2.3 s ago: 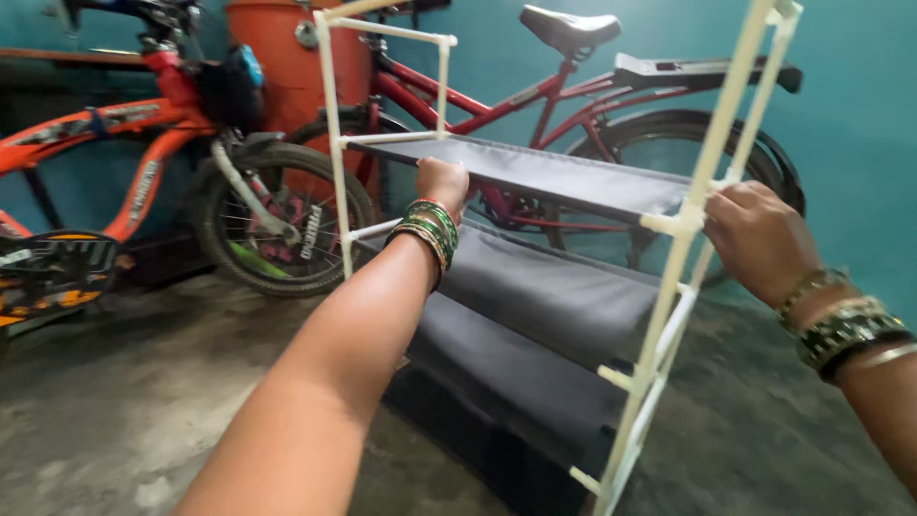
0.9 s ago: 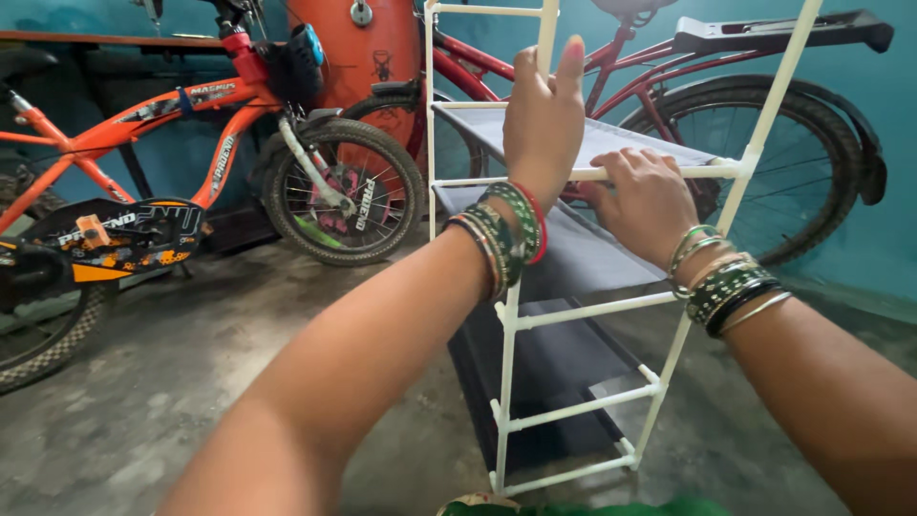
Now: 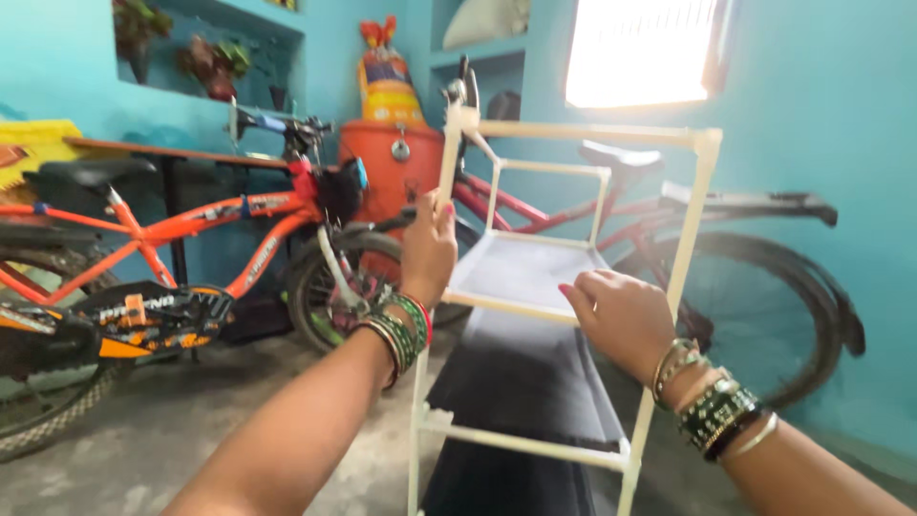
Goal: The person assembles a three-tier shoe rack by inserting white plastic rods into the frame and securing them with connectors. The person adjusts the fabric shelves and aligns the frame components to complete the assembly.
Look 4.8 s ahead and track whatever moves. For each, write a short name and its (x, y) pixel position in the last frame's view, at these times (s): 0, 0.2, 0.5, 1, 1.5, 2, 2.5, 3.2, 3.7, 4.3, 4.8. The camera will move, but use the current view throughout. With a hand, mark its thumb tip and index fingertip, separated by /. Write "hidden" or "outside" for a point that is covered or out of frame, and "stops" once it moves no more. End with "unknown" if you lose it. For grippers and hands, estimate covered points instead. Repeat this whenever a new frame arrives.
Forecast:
white-framed shoe rack with grey fabric shelves: (542, 337) (525, 325) (538, 308) (547, 302) (545, 303) (544, 307) (542, 306) (544, 311) (539, 313) (542, 308) (543, 316)
left hand: (450, 203)/(442, 184) (449, 180)/(438, 128) (470, 121)/(470, 106) (468, 119)/(487, 119) (467, 122)/(478, 117) (472, 127)/(480, 125) (474, 125)/(477, 120) (477, 118)/(477, 125) (477, 120)/(475, 125) (464, 114)/(466, 123) (463, 164)/(453, 147)
right hand: (569, 287)/(585, 297) (565, 236)/(571, 240) (553, 155)/(546, 124) (524, 146)/(524, 127) (536, 135)/(526, 126) (526, 136)/(528, 133) (519, 135)/(519, 131) (520, 138)/(513, 140) (511, 140)/(512, 140) (575, 149)/(579, 146) (575, 166)/(584, 123)

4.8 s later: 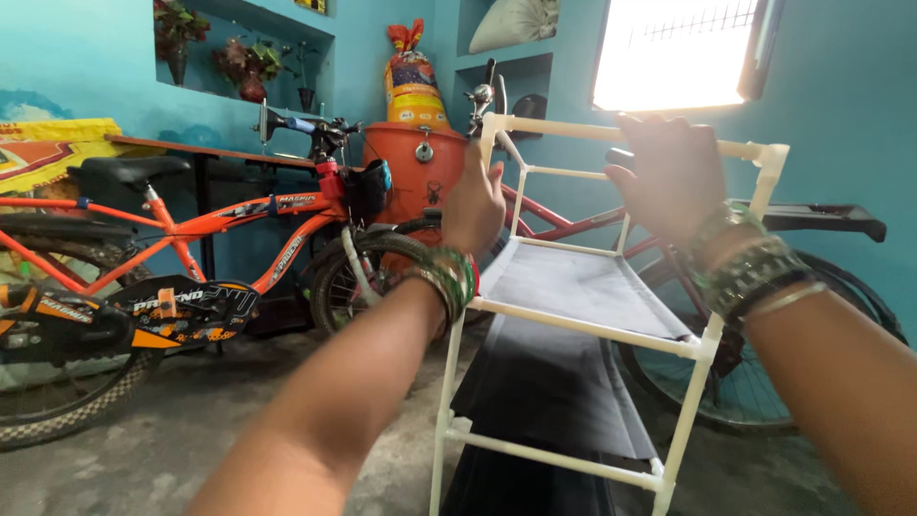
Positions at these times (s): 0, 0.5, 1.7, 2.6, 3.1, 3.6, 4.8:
white-framed shoe rack with grey fabric shelves: (573, 322) (568, 351) (504, 360) (535, 362) (533, 372) (518, 374) (352, 480)
left hand: (497, 164)/(487, 148) (469, 246)/(455, 232) (523, 324)/(503, 305) (363, 266)/(361, 254) (339, 259)/(330, 240) (346, 307)/(333, 308) outside
right hand: (613, 169)/(625, 126) (753, 257)/(757, 239) (535, 327)/(542, 313) (578, 316)/(599, 305) (616, 323)/(639, 315) (568, 320)/(582, 292) outside

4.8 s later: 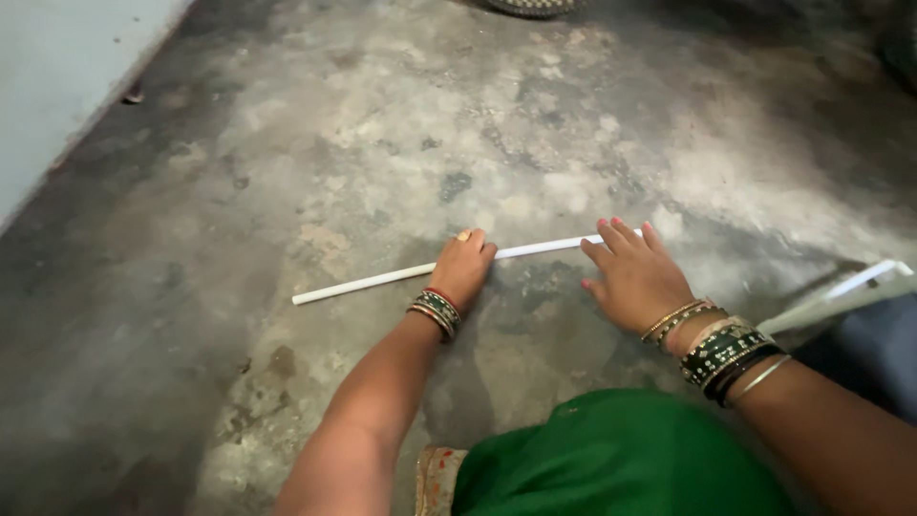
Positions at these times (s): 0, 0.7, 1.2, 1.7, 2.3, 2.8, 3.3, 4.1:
white-framed shoe rack with grey fabric shelves: (860, 344) (860, 344) (860, 344) outside outside outside outside outside
long white plastic rod: (466, 261) (574, 276) hidden hidden hidden hidden hidden hidden
left hand: (488, 258)/(489, 255) (545, 274)/(558, 263) unknown
right hand: (589, 283)/(589, 241) (693, 295)/(698, 233) unknown

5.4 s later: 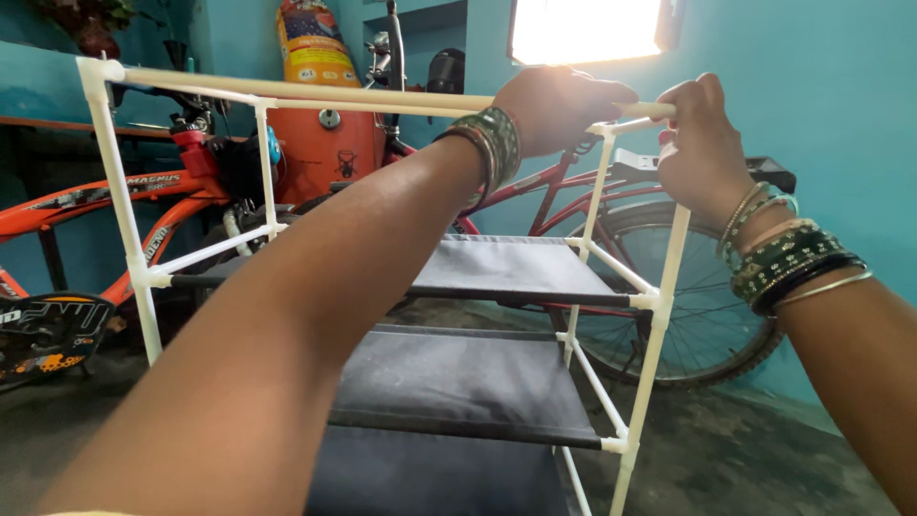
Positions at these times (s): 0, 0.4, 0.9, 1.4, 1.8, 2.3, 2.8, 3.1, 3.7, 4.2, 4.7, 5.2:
white-framed shoe rack with grey fabric shelves: (430, 337) (433, 337) (444, 335) (445, 334) (447, 338) (444, 337) (444, 337) (440, 332) (440, 333) (440, 333) (409, 322) (404, 320)
long white plastic rod: (415, 99) (427, 101) (433, 114) (435, 111) (444, 105) (455, 121) (448, 131) (452, 132) (488, 128) (438, 131) (396, 120) (392, 91)
left hand: (597, 123)/(624, 100) (602, 131)/(624, 111) (655, 114)/(650, 120) (661, 117)/(670, 90) (661, 111)/(656, 114) (622, 120)/(618, 109) (619, 124)/(622, 130) (561, 135)/(551, 130) (296, 143)/(313, 129) (295, 151)/(314, 135) (186, 99)/(210, 88) (194, 84)/(198, 70)
right hand: (673, 139)/(666, 111) (671, 142)/(665, 105) (674, 143)/(662, 112) (673, 135)/(675, 80) (675, 139)/(677, 78) (663, 142)/(664, 104) (667, 145)/(667, 114) (668, 152)/(669, 117) (581, 156)/(593, 137) (345, 154)/(355, 131) (333, 122)/(364, 131) (353, 91)/(386, 106)

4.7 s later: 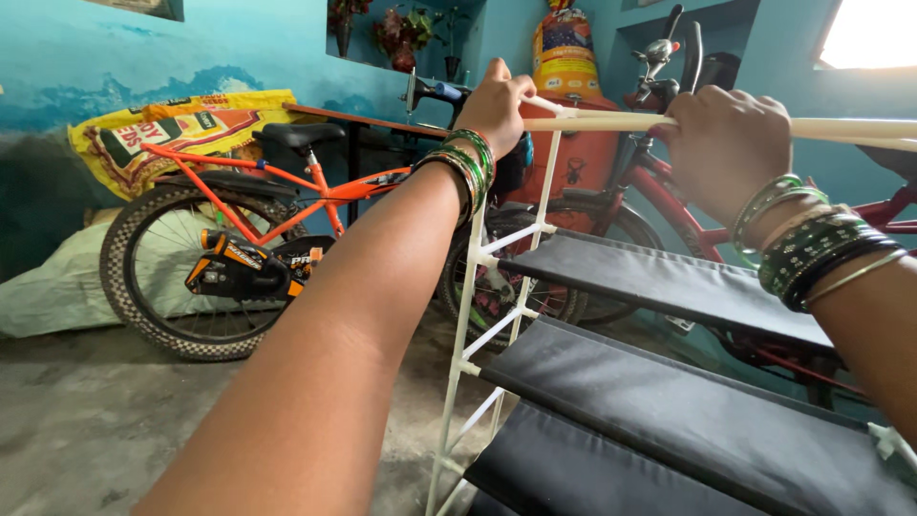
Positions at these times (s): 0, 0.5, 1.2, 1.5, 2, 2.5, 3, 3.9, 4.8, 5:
long white plastic rod: (738, 126) (755, 93) (778, 95) (780, 96) (769, 87) (770, 93) (765, 94) (754, 92) (778, 93) (779, 87)
left hand: (509, 103)/(528, 93) (532, 89)/(539, 77) (538, 62)/(533, 85) (536, 60)/(533, 74) (536, 57)/(539, 84) (540, 61)/(535, 84) (543, 58)/(540, 85) (541, 60)/(542, 90) (552, 59)/(548, 81) (550, 56)/(547, 79)
right hand: (658, 127)/(687, 137) (708, 93)/(740, 110) (699, 91)/(731, 106) (680, 100)/(698, 92) (687, 82)/(699, 94) (688, 87)/(696, 98) (687, 87)/(698, 96) (687, 91)/(702, 98) (672, 121)/(683, 73) (667, 105)/(689, 75)

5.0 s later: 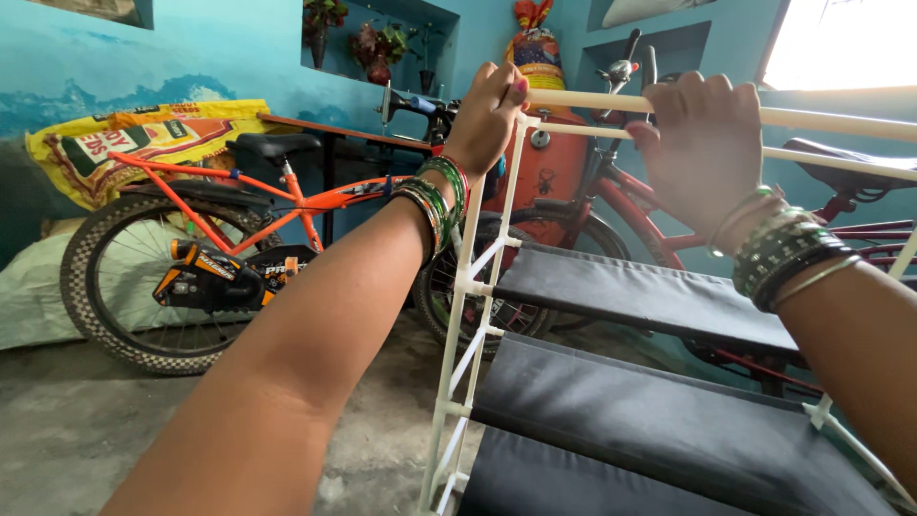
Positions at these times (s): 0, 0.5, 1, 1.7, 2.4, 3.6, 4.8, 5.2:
long white plastic rod: (738, 115) (735, 123) (733, 119) (732, 129) (729, 130) (726, 129) (738, 123) (732, 122)
right hand: (636, 129)/(656, 101) (642, 111)/(659, 135) (671, 116)/(698, 129) (639, 132)/(674, 127) (612, 143)/(622, 95) (633, 105)/(648, 133) (650, 140)/(663, 106) (648, 111)/(686, 128)

